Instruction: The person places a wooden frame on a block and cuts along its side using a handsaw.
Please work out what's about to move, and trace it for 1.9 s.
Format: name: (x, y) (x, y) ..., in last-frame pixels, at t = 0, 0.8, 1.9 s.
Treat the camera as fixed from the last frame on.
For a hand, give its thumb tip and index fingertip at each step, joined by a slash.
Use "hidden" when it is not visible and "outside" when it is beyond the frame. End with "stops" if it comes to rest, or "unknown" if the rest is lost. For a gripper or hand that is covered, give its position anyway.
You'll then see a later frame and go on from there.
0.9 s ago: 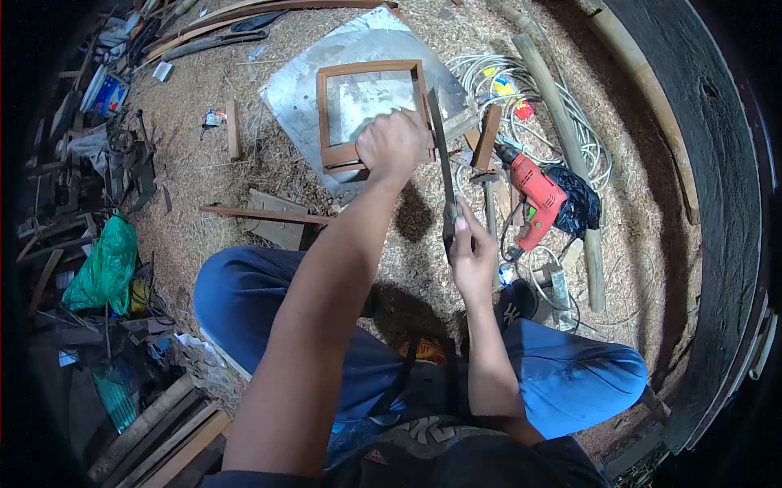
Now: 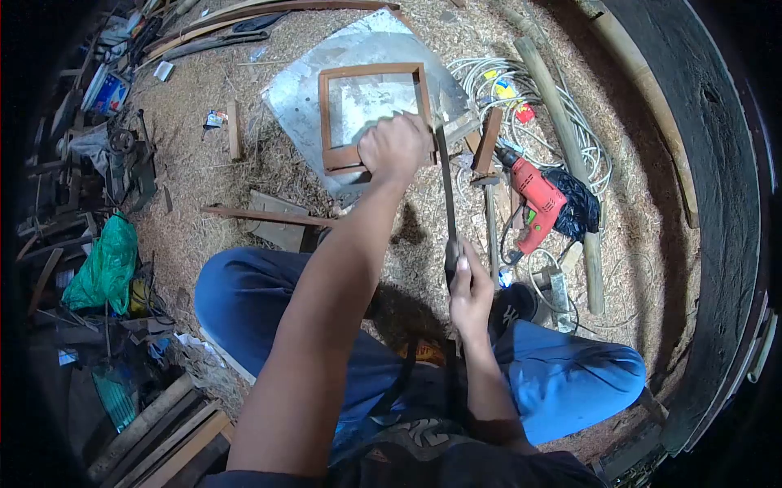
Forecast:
dark-bladed handsaw: (450, 209) (448, 189) (446, 177)
right hand: (465, 252)/(460, 233) (461, 236)/(457, 217) (460, 224)/(457, 210)

